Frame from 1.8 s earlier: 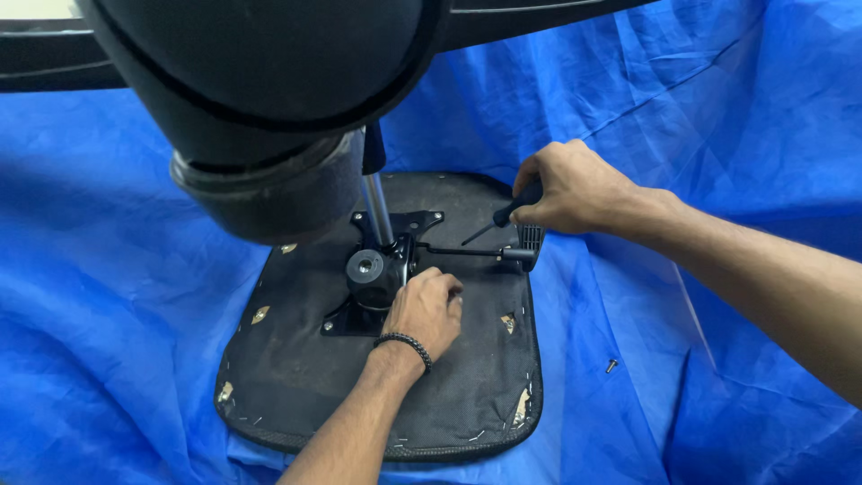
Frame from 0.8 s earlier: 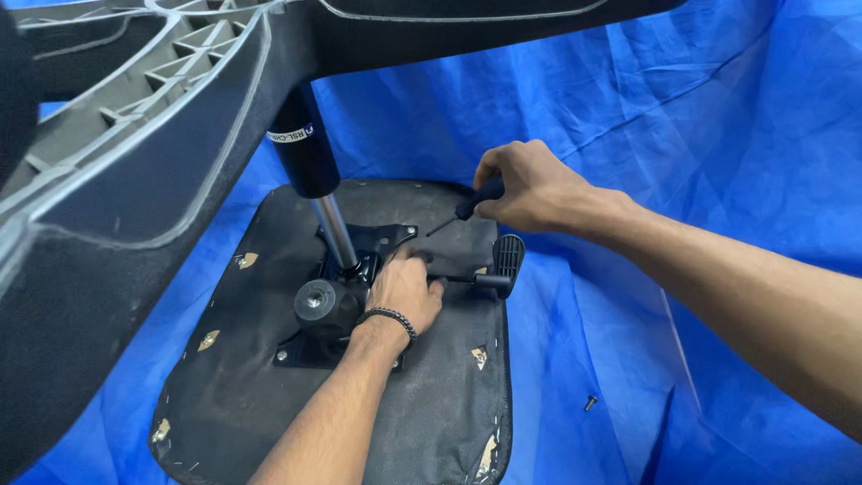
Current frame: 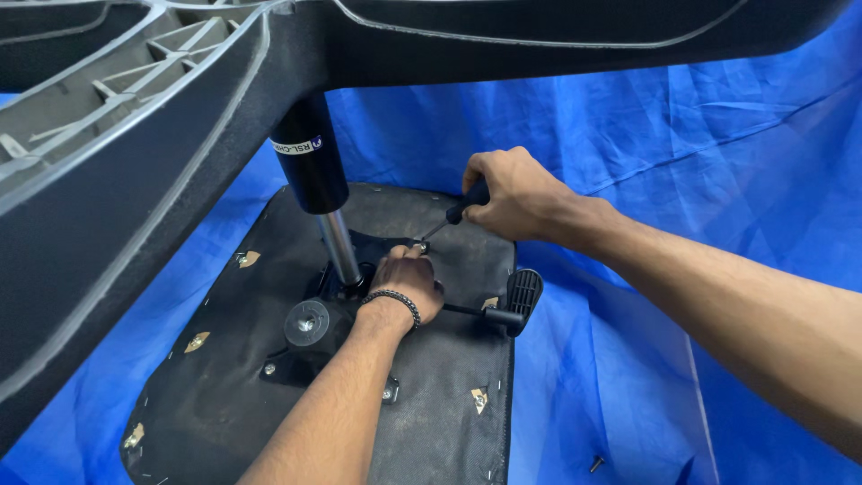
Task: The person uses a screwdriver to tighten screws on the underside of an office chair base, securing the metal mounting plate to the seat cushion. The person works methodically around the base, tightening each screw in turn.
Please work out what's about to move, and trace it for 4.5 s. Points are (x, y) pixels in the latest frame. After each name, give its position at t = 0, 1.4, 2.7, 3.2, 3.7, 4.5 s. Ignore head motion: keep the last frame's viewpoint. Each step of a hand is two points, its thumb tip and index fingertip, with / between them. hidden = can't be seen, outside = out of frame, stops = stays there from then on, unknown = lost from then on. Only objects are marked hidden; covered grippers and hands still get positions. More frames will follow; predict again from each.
black-handled screwdriver: (457, 214) (421, 211) (423, 222) (432, 209) (427, 201) (416, 210)
left hand: (438, 284)/(422, 273) (423, 252)/(416, 225) (414, 264)/(411, 229) stops
right hand: (474, 217)/(475, 192) (425, 203)/(425, 182) (437, 206)/(436, 195) (447, 199)/(449, 192) (435, 200)/(435, 193) (432, 199)/(434, 189)

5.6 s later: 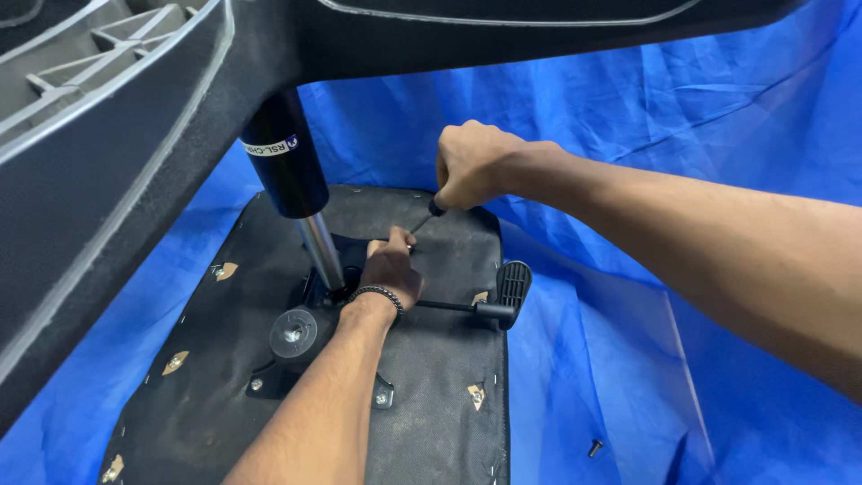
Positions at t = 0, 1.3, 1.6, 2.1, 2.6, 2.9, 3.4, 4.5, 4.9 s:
black-handled screwdriver: (436, 207) (431, 431) outside (253, 482) (195, 470) (177, 463) (187, 451) (192, 418) (190, 421)
left hand: (409, 276)/(407, 242) (246, 418)/(210, 366) (245, 440)/(226, 377) (229, 446)/(236, 392) (236, 429)/(233, 415) (229, 421)/(228, 421) (238, 424)/(234, 420) (249, 420)/(229, 419) (243, 417)/(228, 417)
right hand: (452, 203)/(455, 195) (449, 444)/(502, 408) outside/(411, 477) outside/(309, 454) outside/(243, 440) (187, 478)/(213, 436) (188, 466)/(217, 425) (187, 425)/(223, 395) (191, 413)/(234, 410)

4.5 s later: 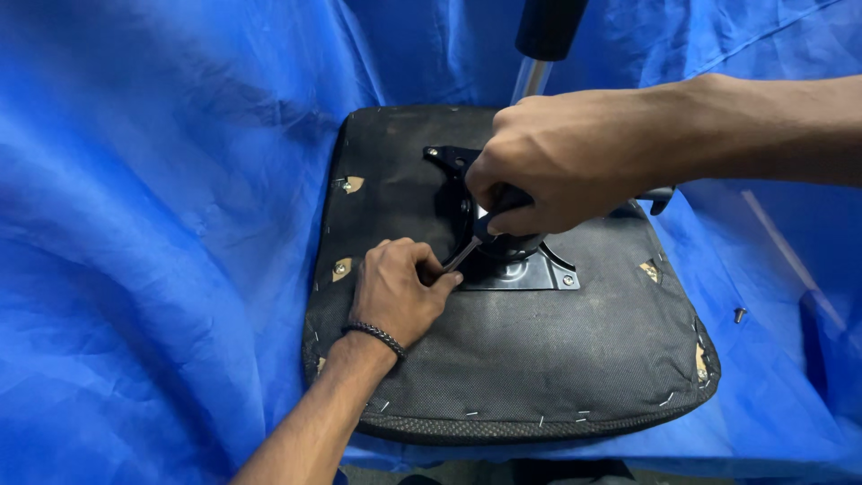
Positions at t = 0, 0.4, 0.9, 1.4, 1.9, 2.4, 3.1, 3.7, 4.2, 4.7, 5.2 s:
black-handled screwdriver: (485, 229) (480, 234) (480, 232) (485, 230) (515, 196) (506, 108) (480, 117) (449, 110) (450, 93) (451, 82) (451, 74)
left hand: (456, 277)/(434, 280) (448, 277)/(431, 280) (450, 276)/(431, 280) (449, 277)/(432, 278) (451, 278)/(441, 269) (457, 276)/(439, 250) (448, 262)/(436, 252) (441, 208)/(431, 192) (430, 194)/(439, 157) (417, 186)/(434, 171) (416, 175)/(443, 169)
right hand: (497, 226)/(511, 205) (496, 217)/(530, 214) (503, 235)/(519, 212) (503, 227)/(517, 218) (548, 188)/(534, 170) (531, 117)/(533, 100) (497, 123)/(510, 114) (455, 120)/(475, 119) (464, 102)/(475, 106) (460, 77)/(466, 71) (461, 70)/(468, 61)

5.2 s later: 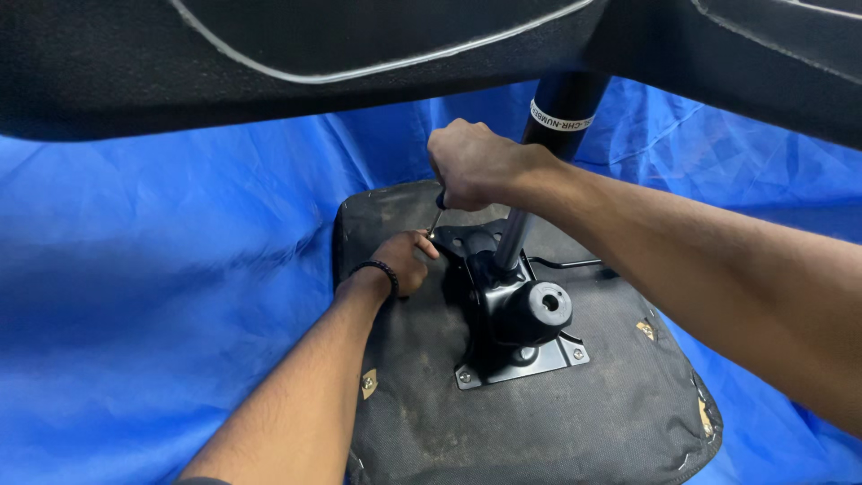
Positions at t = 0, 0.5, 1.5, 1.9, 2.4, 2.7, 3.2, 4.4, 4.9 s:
left hand: (416, 271)/(439, 259) (416, 264)/(433, 253) (416, 258)/(429, 244) (411, 255)/(423, 233) (440, 213)/(434, 218) (436, 215)/(432, 222) (440, 203)/(440, 209) (461, 206)/(448, 191) (456, 201)/(452, 194)
right hand: (451, 198)/(454, 183) (462, 186)/(453, 178) (450, 190)/(447, 181) (451, 191)/(459, 177) (438, 176)/(460, 152) (445, 177)/(464, 178) (432, 169)/(451, 139) (451, 176)/(473, 176) (426, 169)/(470, 170)

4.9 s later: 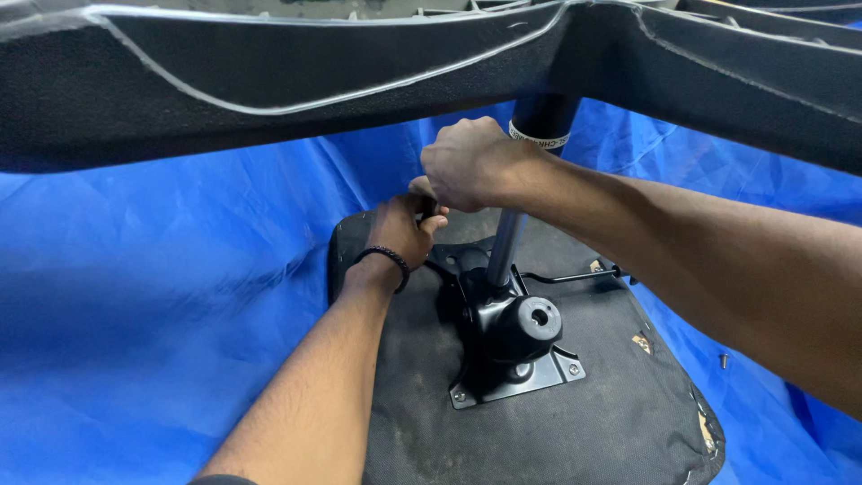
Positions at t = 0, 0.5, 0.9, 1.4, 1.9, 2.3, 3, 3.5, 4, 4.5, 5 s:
black-handled screwdriver: (427, 205) (426, 211) (514, 260) (655, 290) (606, 324) (615, 337) (695, 316) (701, 342) (692, 324) (679, 295) (658, 293)
small metal screw: (723, 360) hidden hidden hidden hidden hidden hidden hidden hidden (662, 316) (609, 325)
left hand: (445, 219)/(442, 213) (435, 224)/(421, 199) (453, 279)/(453, 278) (482, 309)/(430, 283) (471, 326)/(442, 303) (496, 346)/(471, 304) (614, 369)/(572, 342) (647, 381)/(621, 345) (656, 357)/(642, 341) (690, 319)/(671, 320) (638, 311)/(629, 314)
right hand: (413, 190)/(456, 190) (422, 225)/(434, 184) (550, 249)/(564, 228) (742, 283)/(715, 299) (649, 339)/(641, 333) (649, 371)/(636, 346) (711, 341)/(713, 333) (699, 363)/(717, 372) (696, 345)/(708, 363) (683, 320)/(678, 322) (665, 317)/(660, 318)

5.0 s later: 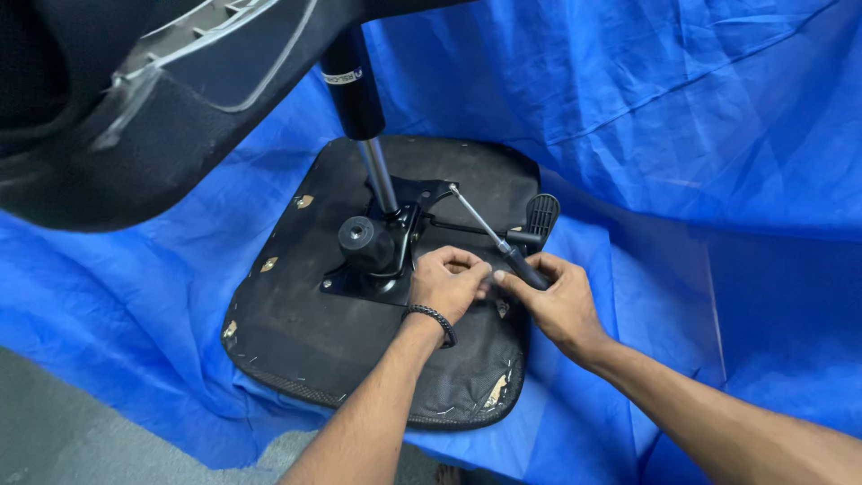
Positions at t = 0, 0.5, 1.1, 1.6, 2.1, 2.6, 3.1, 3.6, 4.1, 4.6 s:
black-handled screwdriver: (513, 257) (492, 261) (489, 171) (479, 159) (469, 150) (467, 143) stops
small metal screw: (488, 279) (469, 279) (448, 278) (451, 269) (455, 260) stops
left hand: (486, 266)/(482, 267) (426, 283)/(419, 289) (438, 280)/(440, 274) (454, 231)/(449, 229) (452, 209)/(439, 190) (446, 207)/(444, 188) (444, 209)/(443, 191) (442, 206)/(442, 184) (432, 200)/(445, 185) (440, 203)/(450, 186)
right hand: (500, 278)/(509, 283) (498, 279)/(511, 269) (495, 182)/(504, 158) (494, 166)/(492, 147) (483, 154)/(480, 139) (484, 142)/(474, 129) (480, 137)/(475, 124) (477, 139)/(474, 126) (477, 131)/(471, 122) (475, 137)/(483, 128)

